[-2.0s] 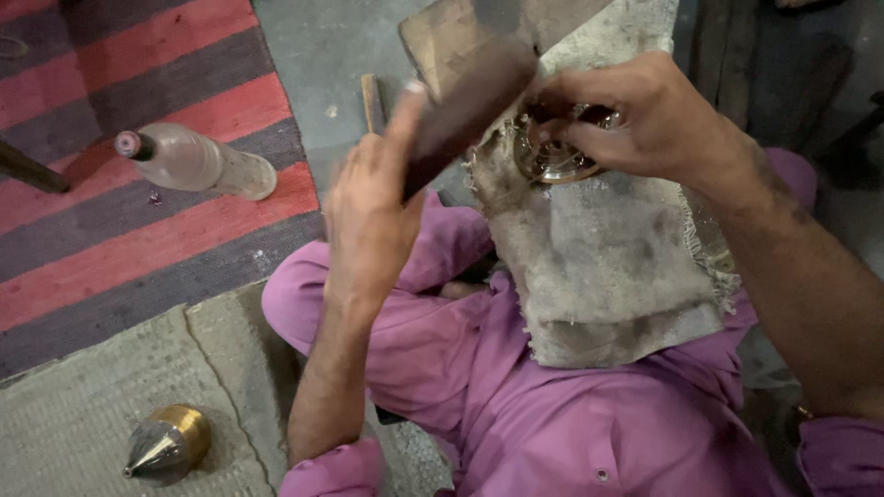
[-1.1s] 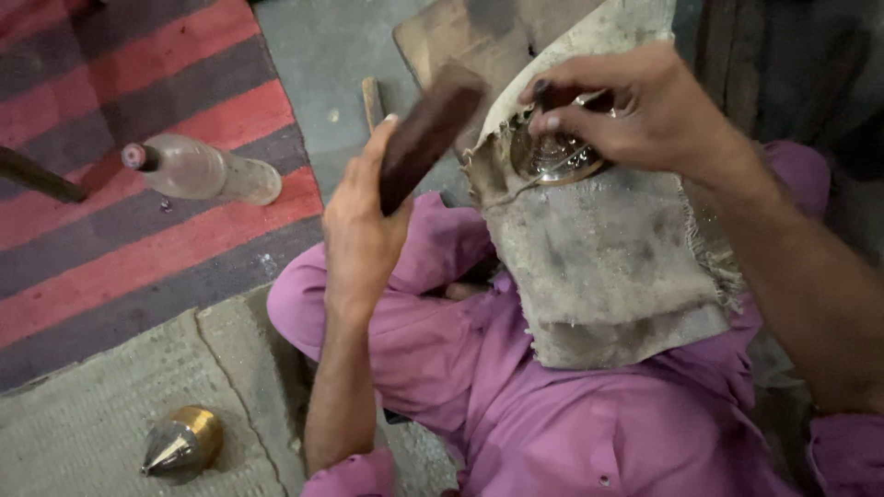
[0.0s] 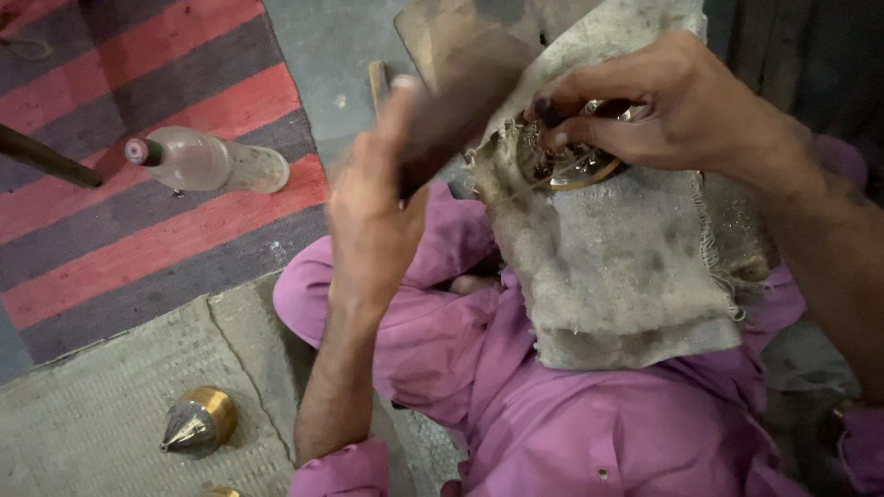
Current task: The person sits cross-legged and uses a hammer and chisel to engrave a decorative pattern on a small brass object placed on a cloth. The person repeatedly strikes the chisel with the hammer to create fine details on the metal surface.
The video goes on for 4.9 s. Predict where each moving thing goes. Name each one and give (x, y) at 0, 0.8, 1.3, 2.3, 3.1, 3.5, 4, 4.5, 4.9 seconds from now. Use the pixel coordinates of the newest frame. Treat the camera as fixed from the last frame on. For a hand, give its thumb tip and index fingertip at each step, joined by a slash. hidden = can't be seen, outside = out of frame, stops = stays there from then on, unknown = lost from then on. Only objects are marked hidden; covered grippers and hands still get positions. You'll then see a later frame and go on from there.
dark wooden mallet stick: (442, 127) (431, 132) (421, 157) (414, 74) (400, 252) (429, 182) (410, 119) (518, 75) (509, 92)
small metal chisel: (543, 116) (557, 99) (573, 90) (580, 79) (586, 64) (591, 70) (598, 70) stops
left hand: (425, 175)/(399, 88) (395, 168)/(399, 88) (468, 190)/(419, 142) (420, 106)/(430, 18) (518, 214)/(457, 189) (497, 201)/(461, 185) (481, 159)/(414, 116) (481, 140)/(476, 35) (462, 136)/(482, 41)
right hand: (545, 136)/(523, 103) (550, 126)/(525, 89) (574, 115)/(547, 78) (573, 107)/(543, 67) (599, 90)/(565, 61) (607, 91)/(567, 62) (612, 96)/(569, 73) (612, 95)/(578, 79) (611, 90)/(573, 81)

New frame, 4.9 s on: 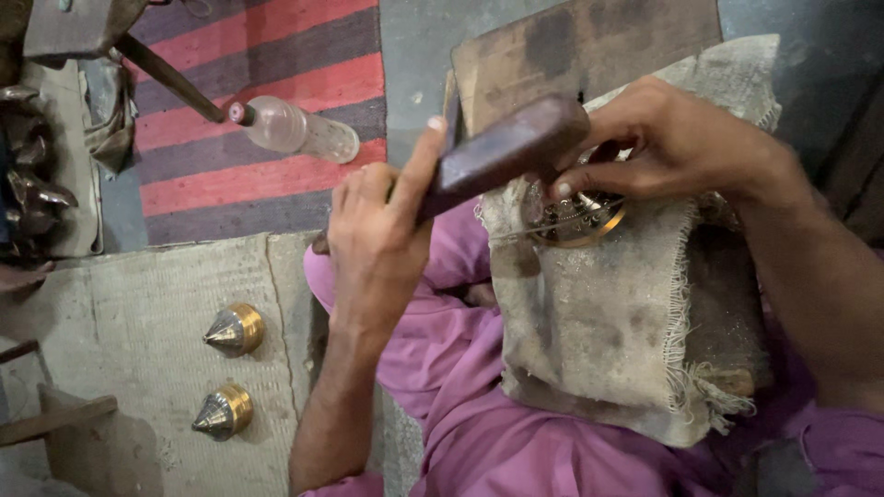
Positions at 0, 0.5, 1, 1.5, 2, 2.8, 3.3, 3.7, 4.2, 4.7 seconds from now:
dark wooden mallet stick: (467, 171) (451, 169) (439, 182) (461, 167) (447, 160) (493, 294) (442, 332) (442, 332) (442, 332) (447, 316)
small metal chisel: (547, 179) (545, 168) (565, 154) (569, 159) (567, 156) (851, 3) outside (837, 182) (725, 150) (527, 179)
engraved brass cone: (575, 210) (575, 210) (575, 210) (575, 210) (575, 210) (575, 210) (594, 184) (600, 186) (586, 190) (576, 202)
left hand: (431, 193)/(434, 133) (414, 216)/(420, 145) (460, 219)/(419, 163) (433, 190)/(443, 116) (417, 181)/(433, 110) (498, 299)/(472, 234) (614, 250)/(544, 134) (615, 241)/(529, 156) (564, 261)/(527, 156) (443, 345)/(440, 309)
right hand: (554, 194)/(524, 177) (555, 191)/(534, 174) (572, 181)/(543, 160) (571, 182)/(545, 169) (579, 179)/(553, 166) outside outside (850, 108)/(855, 101) (683, 149)/(698, 134) (527, 192)/(517, 178)

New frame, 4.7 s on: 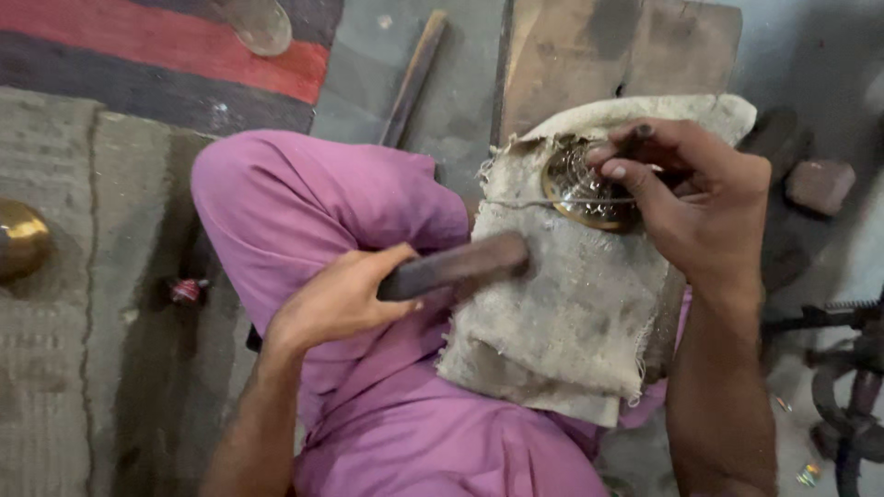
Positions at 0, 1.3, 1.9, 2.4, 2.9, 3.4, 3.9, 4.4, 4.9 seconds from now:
dark wooden mallet stick: (428, 273) (476, 113) (512, 132) (539, 99) (505, 114) (512, 115) (555, 92) (537, 73) (482, 112)
small metal chisel: (628, 144) (619, 144) (638, 150) (637, 150) (633, 152) (653, 149) (648, 149) (650, 149) (660, 143)
left hand: (419, 306)/(417, 264) (427, 112)/(501, 47) (462, 179)/(492, 91) (481, 140)/(534, 36) (459, 109)/(541, 54) (482, 170)/(513, 68) (506, 146)/(581, 34) (473, 100)/(578, 42) (459, 152)/(509, 73)
right hand: (618, 157)/(619, 139) (611, 160)/(620, 138) (623, 164)/(632, 135) (624, 166)/(630, 143) (623, 167)/(629, 139) (638, 170)/(640, 142) (638, 170)/(639, 145) (638, 169)/(640, 140) (646, 164)/(643, 135)

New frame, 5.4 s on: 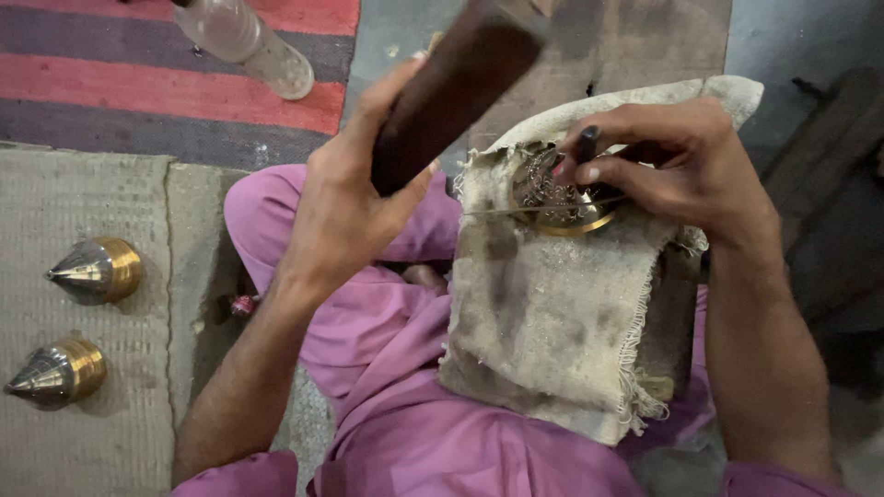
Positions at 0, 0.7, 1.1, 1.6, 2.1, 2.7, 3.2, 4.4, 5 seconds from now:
dark wooden mallet stick: (439, 108) (450, 127) (428, 105) (405, 287) (405, 287) (405, 287) (437, 236) (450, 113) (468, 85)
small metal chisel: (584, 146) (583, 150) (641, 102) (744, 62) (733, 69) (589, 140) (551, 147) (576, 141) (575, 148)
left hand: (431, 164)/(405, 71) (417, 137)/(463, 54) (430, 177)/(415, 77) (504, 263)/(485, 174) (588, 251)/(599, 137) (497, 213)/(490, 168) (413, 289)/(408, 238) (393, 183)/(373, 98) (427, 174)/(395, 88)
right hand: (581, 174)/(570, 144) (584, 175)/(578, 152) (626, 116)/(626, 119) (749, 54)/(743, 42) (735, 46)/(730, 36) (583, 161)/(579, 127) (544, 161)/(536, 133) (561, 156)/(553, 128) (565, 172)/(562, 138)

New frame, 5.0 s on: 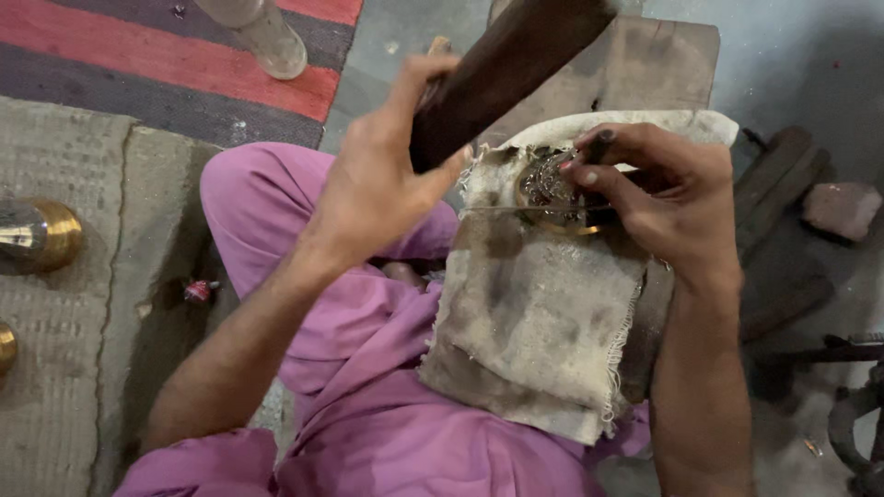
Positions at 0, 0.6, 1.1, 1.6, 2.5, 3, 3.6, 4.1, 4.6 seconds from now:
dark wooden mallet stick: (490, 83) (462, 109) (442, 122) (471, 131) (493, 92) (468, 99) (469, 100) (520, 99) (495, 106)
small metal chisel: (595, 150) (593, 150) (605, 144) (601, 150) (602, 153) (617, 144) (612, 149) stops
left hand: (457, 156)/(442, 66) (426, 117)/(488, 41) (415, 143)/(460, 61) (470, 199)/(451, 138) (433, 113)/(515, 51) (468, 170)/(475, 70) (483, 164)/(472, 93) (499, 131)/(554, 50) (478, 102)/(562, 24)
right hand: (583, 172)/(585, 140) (581, 169)/(581, 143) (591, 165)/(592, 135) (593, 175)/(593, 146) (594, 177)/(592, 147) (607, 166)/(601, 138) (608, 176)/(601, 141) stops

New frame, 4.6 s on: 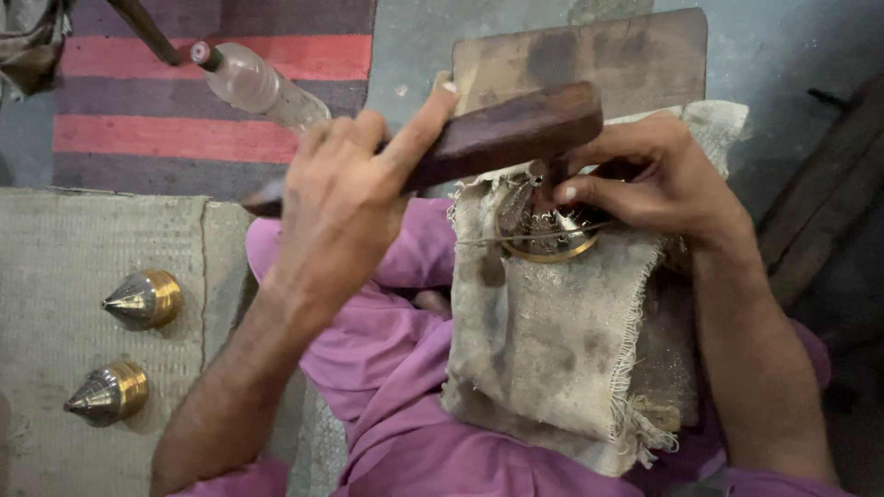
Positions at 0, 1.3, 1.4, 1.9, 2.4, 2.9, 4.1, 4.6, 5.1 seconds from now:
dark wooden mallet stick: (449, 148) (404, 311) (404, 311) (404, 311) (404, 311) (404, 311) (411, 168) (418, 138) (407, 157)
small metal chisel: (558, 174) (674, 66) (670, 66) (658, 69) (663, 68) (526, 183) (496, 185) (498, 180) (509, 173)
engraved brass cone: (547, 220) (563, 212) (564, 211) (565, 211) (557, 213) (546, 215) stops
left hand: (407, 159)/(442, 83) (602, 259)/(515, 168) (601, 262)/(530, 160) (591, 263)/(520, 153) (537, 283)/(529, 168) (447, 260)/(431, 202) (350, 179)/(356, 120) (353, 187)/(326, 113) (353, 205)/(352, 122)
right hand: (564, 200)/(546, 175) (675, 42)/(671, 25) (671, 43)/(665, 28) (657, 39)/(651, 30) (647, 52)/(646, 42) (522, 202)/(513, 174) (500, 194)/(488, 163) stops

